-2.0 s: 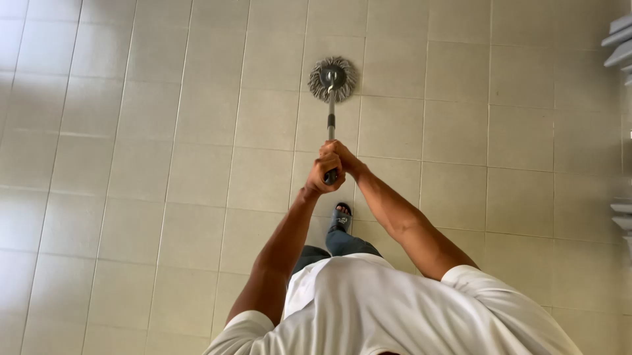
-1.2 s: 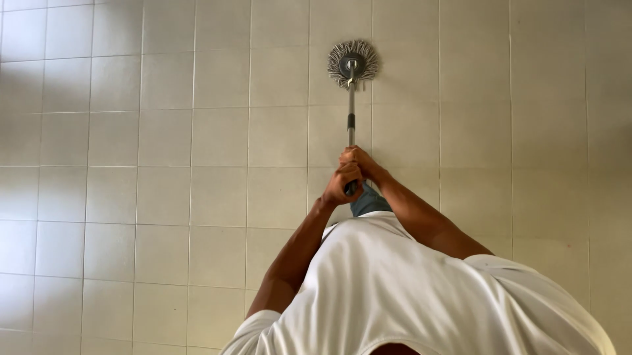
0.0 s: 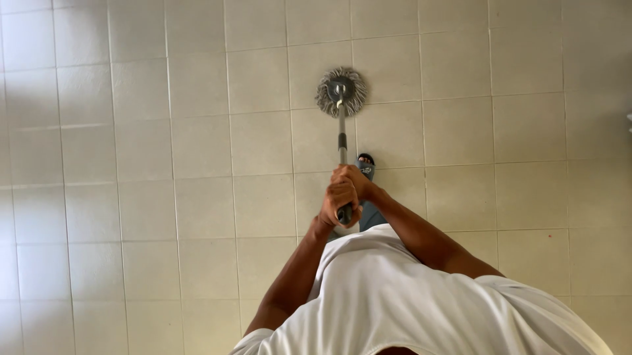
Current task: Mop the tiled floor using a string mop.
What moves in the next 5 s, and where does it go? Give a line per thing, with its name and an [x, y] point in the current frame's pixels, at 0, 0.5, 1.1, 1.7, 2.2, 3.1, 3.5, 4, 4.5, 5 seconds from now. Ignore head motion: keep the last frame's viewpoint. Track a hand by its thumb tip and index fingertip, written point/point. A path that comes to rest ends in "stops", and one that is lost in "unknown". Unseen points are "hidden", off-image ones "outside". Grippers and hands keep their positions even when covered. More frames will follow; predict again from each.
string mop with metal handle: [342, 131] [331, 74] [331, 101] [337, 130] [338, 133] [331, 91] [330, 93] [334, 113] [343, 139] [340, 97]
left hand: [361, 208]/[354, 210] [347, 143]/[341, 144] [351, 181]/[345, 179] [351, 215]/[345, 212] [349, 207]/[339, 210] [349, 169]/[343, 169] [351, 170]/[342, 168] [353, 193]/[343, 192] [373, 231]/[366, 224] [367, 171]/[357, 174]
right hand: [328, 193]/[343, 189] [318, 138]/[327, 138] [323, 163]/[333, 160] [326, 190]/[337, 190] [319, 195]/[334, 193] [323, 152]/[330, 153] [323, 151]/[332, 153] [325, 174]/[335, 174] [337, 201]/[354, 202] [328, 157]/[346, 162]

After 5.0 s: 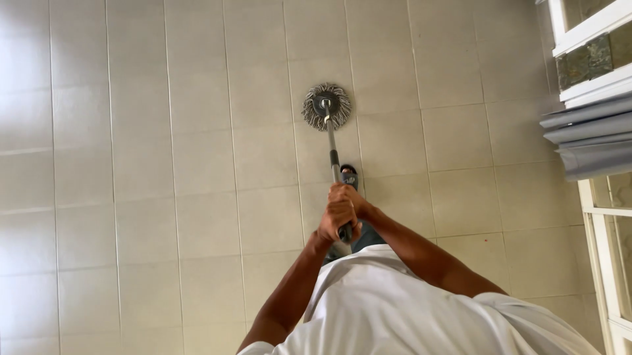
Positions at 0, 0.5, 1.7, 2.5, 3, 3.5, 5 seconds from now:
string mop with metal handle: [333, 147] [322, 103] [326, 128] [339, 122] [335, 93] [330, 90] [348, 149]
left hand: [364, 224]/[353, 226] [352, 161]/[344, 164] [349, 209]/[341, 210] [358, 191]/[349, 194] [354, 164]/[347, 165] [349, 159]/[344, 156] [358, 231]/[349, 233]
right hand: [322, 203]/[340, 207] [321, 144]/[326, 148] [317, 192]/[327, 194] [327, 178]/[339, 178] [328, 147]/[334, 148] [326, 143]/[331, 143] [332, 212]/[341, 213]

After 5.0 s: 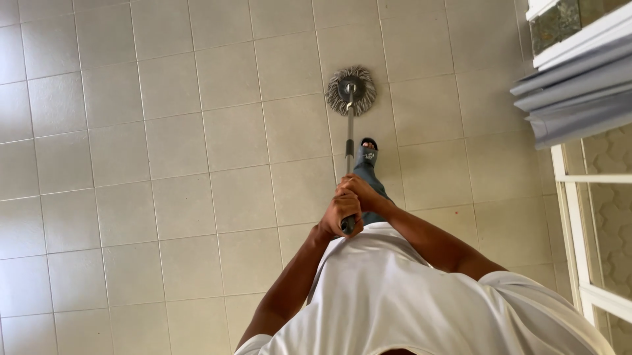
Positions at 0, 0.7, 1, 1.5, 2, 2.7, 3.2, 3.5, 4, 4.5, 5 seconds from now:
string mop with metal handle: [351, 136] [345, 63] [342, 58] [338, 88] [347, 132] [354, 122] [343, 68] [337, 36] [337, 89] [344, 115] [361, 136]
left hand: [363, 219]/[354, 221] [366, 130]/[361, 129] [368, 118]/[363, 115] [363, 162]/[358, 158] [372, 217]/[365, 216] [387, 200]/[376, 204] [370, 115]/[363, 122] [365, 85]/[356, 92] [365, 162]/[358, 163] [373, 203]/[361, 202] [379, 215]/[368, 218]
right hand: [336, 201]/[345, 202] [339, 127]/[342, 129] [340, 113]/[344, 117] [334, 144]/[342, 145] [342, 193]/[346, 197] [348, 183]/[358, 187] [337, 115]/[344, 121] [331, 91]/[335, 96] [331, 152]/[338, 155] [337, 177]/[340, 184] [345, 199]/[360, 200]

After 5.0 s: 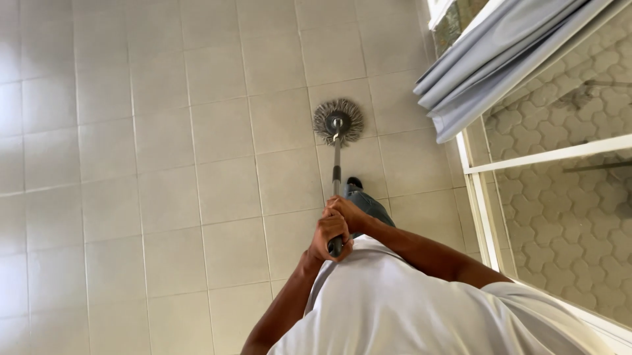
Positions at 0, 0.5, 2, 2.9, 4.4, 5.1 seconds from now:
string mop with metal handle: [337, 163] [339, 92] [338, 110] [339, 100] [341, 72] [358, 164]
left hand: [353, 241]/[342, 244] [360, 165]/[351, 168] [360, 191]/[355, 186] [352, 172]/[342, 173] [361, 146]/[355, 142] [372, 267]/[359, 259]
right hand: [322, 223]/[337, 223] [329, 155]/[341, 157] [335, 169]/[333, 172] [328, 159]/[330, 162] [335, 135]/[338, 140] [341, 225]/[347, 233]

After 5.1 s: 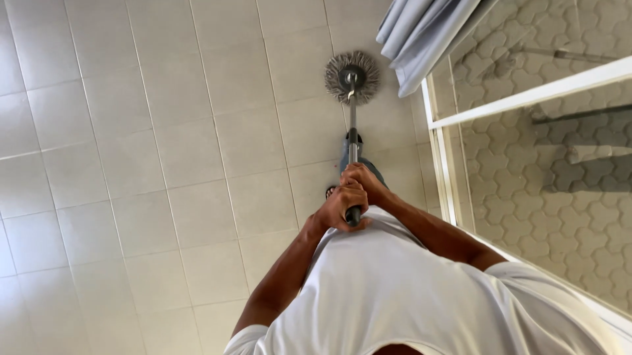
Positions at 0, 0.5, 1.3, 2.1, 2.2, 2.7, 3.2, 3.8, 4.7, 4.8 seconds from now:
string mop with metal handle: [353, 123] [362, 88] outside [390, 7] [392, 21] [376, 105] [368, 115] [360, 131] [384, 99] [382, 98]
left hand: [371, 222]/[359, 216] [375, 180]/[363, 178] [396, 66]/[388, 62] [407, 83]/[404, 76] [405, 98]/[402, 91] [390, 195]/[386, 188] [389, 204]/[384, 198] [387, 219]/[378, 211] [398, 183]/[392, 182] [397, 182]/[391, 180]
right hand: [340, 187]/[346, 194] [345, 151]/[350, 159] [364, 60]/[373, 64] [378, 68]/[391, 73] [380, 83]/[391, 88] [371, 161]/[377, 166] [362, 177]/[372, 176] [353, 181]/[367, 183] [367, 162]/[378, 162] [367, 161]/[379, 162]

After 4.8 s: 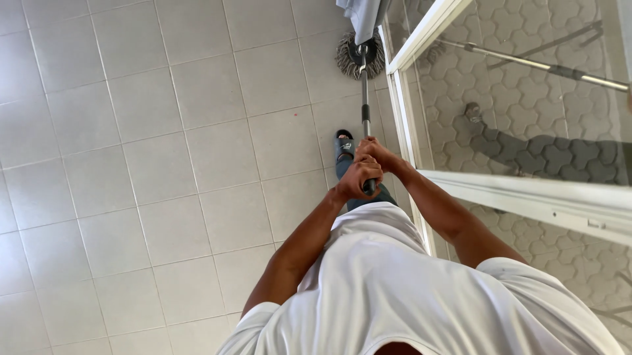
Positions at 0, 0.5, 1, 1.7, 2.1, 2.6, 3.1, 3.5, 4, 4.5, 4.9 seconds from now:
string mop with metal handle: [364, 102] [360, 79] [347, 69] [340, 105] [328, 146] [328, 135] [323, 108] [313, 39] outside [301, 82] [299, 111]
left hand: [379, 186]/[374, 184] [378, 158]/[373, 155] [367, 160]/[361, 157] [356, 195]/[352, 192] [356, 232]/[347, 231] [356, 215]/[348, 218] [351, 188]/[343, 189] [335, 102]/[330, 105] [336, 66]/[330, 66] [341, 149]/[334, 155] [335, 171]/[330, 174]
right hand: [353, 164]/[364, 164] [352, 140]/[362, 140] [356, 129]/[357, 128] [332, 160]/[343, 165] [325, 207]/[328, 205] [323, 195]/[339, 192] [316, 169]/[334, 169] [307, 99]/[318, 99] [306, 44]/[309, 52] [315, 134]/[312, 133] [316, 142]/[322, 149]

